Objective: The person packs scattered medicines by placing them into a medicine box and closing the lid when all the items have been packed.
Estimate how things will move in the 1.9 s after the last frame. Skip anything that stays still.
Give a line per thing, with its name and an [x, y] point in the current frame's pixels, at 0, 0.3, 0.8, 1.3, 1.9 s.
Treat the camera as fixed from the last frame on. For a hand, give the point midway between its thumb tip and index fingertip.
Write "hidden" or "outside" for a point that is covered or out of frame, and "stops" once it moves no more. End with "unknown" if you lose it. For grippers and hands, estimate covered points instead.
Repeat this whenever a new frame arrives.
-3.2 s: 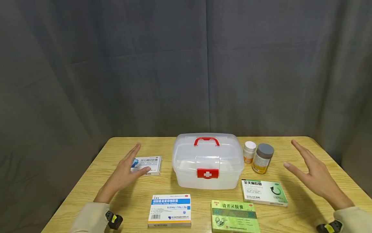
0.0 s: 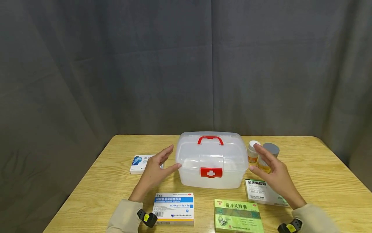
right hand: [250, 153] [246, 156] [242, 157] stops

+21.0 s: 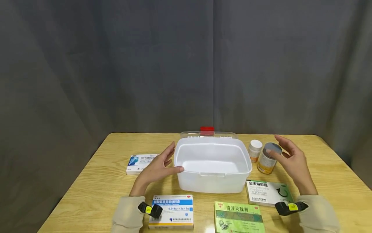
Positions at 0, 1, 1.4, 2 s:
gray-capped pill bottle with orange label: [269, 159] [269, 159] [271, 159] [277, 153]

